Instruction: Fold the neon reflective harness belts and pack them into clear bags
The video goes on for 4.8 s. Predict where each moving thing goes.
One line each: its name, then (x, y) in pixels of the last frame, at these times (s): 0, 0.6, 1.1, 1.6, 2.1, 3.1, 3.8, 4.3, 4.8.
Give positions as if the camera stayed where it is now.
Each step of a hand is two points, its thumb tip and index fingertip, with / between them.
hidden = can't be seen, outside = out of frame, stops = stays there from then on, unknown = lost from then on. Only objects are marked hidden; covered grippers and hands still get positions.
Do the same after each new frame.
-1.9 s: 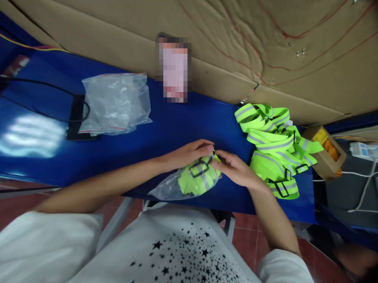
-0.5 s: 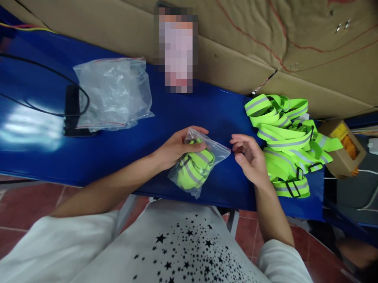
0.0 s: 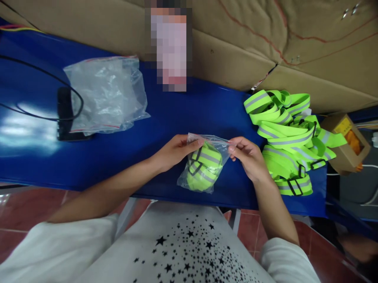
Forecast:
clear zip bag with folded neon harness: (204, 165) (203, 163) (204, 166) (205, 166) (203, 171) (203, 179) (203, 181) (199, 195) (199, 196)
left hand: (206, 142)/(211, 144) (202, 133)/(209, 139) (203, 137)/(212, 142) (204, 138)/(210, 141) (206, 144)/(205, 148) (206, 153)/(205, 153) (212, 163)/(212, 150) (216, 181)/(220, 151) (217, 184)/(222, 152)
right hand: (228, 147)/(228, 145) (231, 143)/(231, 147) (227, 147)/(228, 149) (227, 148)/(230, 152) (222, 152)/(223, 154) (216, 157)/(218, 158) (216, 158)/(214, 158) (214, 174)/(213, 173) (210, 175)/(212, 172)

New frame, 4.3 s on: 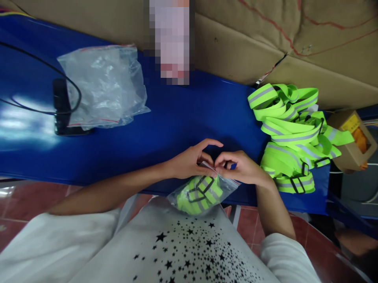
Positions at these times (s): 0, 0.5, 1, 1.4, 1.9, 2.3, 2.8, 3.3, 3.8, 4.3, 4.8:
clear zip bag with folded neon harness: (201, 193) (200, 193) (202, 186) (201, 186) (201, 186) (200, 184) (200, 201) (208, 188) (158, 171) (132, 146) (132, 146)
stack of empty clear zip bags: (105, 86) (105, 86) (105, 86) (105, 86) (105, 86) (105, 86) (105, 86) (100, 86) (61, 60) (65, 70) (65, 70)
left hand: (217, 178)/(223, 148) (219, 181)/(225, 148) (217, 162)/(213, 163) (217, 167)/(212, 167) (214, 157)/(211, 157) (214, 155)/(212, 156) (215, 155)/(214, 154) (146, 123)/(126, 86) (58, 66)/(51, 46) (127, 122)/(118, 80) (244, 159)/(260, 137)
right hand: (216, 171)/(215, 170) (212, 172)/(214, 169) (218, 156)/(219, 161) (217, 161)/(213, 160) (217, 165)/(217, 161) (215, 158)/(216, 160) (217, 156)/(218, 157) (226, 149)/(225, 135) (175, 149)/(187, 130) (325, 134)/(351, 126) (287, 148)/(279, 139)

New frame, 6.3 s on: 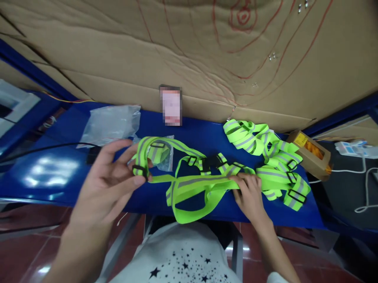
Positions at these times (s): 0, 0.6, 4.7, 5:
neon reflective harness belt: (192, 177) (203, 182) hidden hidden
left hand: (149, 180)/(130, 144) (195, 174)/(198, 161) unknown
right hand: (235, 184)/(228, 174) (218, 172)/(219, 157) unknown

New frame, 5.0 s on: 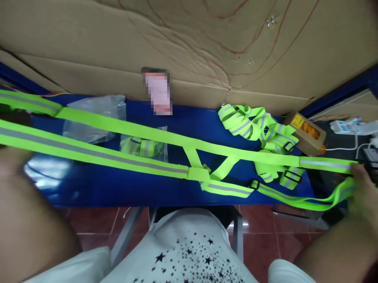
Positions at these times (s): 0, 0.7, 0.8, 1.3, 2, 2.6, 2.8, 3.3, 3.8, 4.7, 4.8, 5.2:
neon reflective harness belt: hidden (205, 170) (205, 171) (202, 168) (201, 150) (201, 142) (201, 141) (202, 135) (200, 136) (203, 144) (203, 146) (203, 153)

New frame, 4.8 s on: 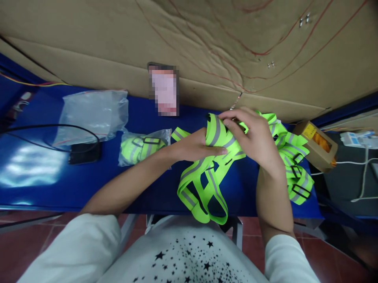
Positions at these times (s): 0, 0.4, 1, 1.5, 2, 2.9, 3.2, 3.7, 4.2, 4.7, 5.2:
neon reflective harness belt: (214, 159) (212, 165) (214, 155) (214, 154) (225, 155) (221, 157) (228, 157) (220, 155) (216, 157) (229, 155) (238, 135)
left hand: (229, 153)/(228, 145) (225, 153)/(224, 146) (225, 165)/(234, 162) (227, 166)/(232, 166) (228, 173)/(223, 172) (231, 176)/(238, 171) (228, 186)/(235, 186) (233, 174)/(235, 172) (220, 172)/(230, 161) (232, 181)/(251, 173) unknown
right hand: (225, 121)/(219, 118) (209, 140)/(212, 131) (221, 119)/(219, 122) (224, 117)/(221, 118) (233, 118)/(228, 121) (219, 137)/(225, 141) (229, 135)/(238, 145) (226, 127)/(218, 125) (208, 151)/(214, 145) (235, 127)/(235, 136) (246, 112)/(243, 126)

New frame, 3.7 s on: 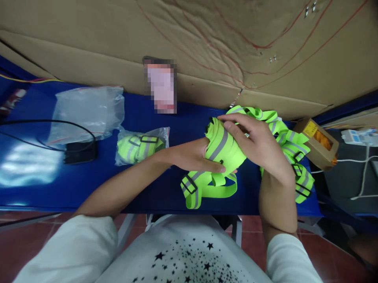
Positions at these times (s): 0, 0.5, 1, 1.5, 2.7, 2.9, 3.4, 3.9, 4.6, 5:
neon reflective harness belt: (220, 155) (215, 156) (229, 154) (238, 134) (222, 147) (226, 148) (226, 142) (223, 135) (221, 137) (211, 137)
left hand: (232, 174)/(235, 171) (219, 173)/(230, 160) (232, 182)/(251, 173) unknown
right hand: (226, 126)/(217, 123) (207, 150)/(213, 144) (235, 125)/(235, 134) (247, 109)/(244, 124) (213, 142)/(215, 112) (220, 131)/(225, 105) (235, 124)/(233, 127) unknown

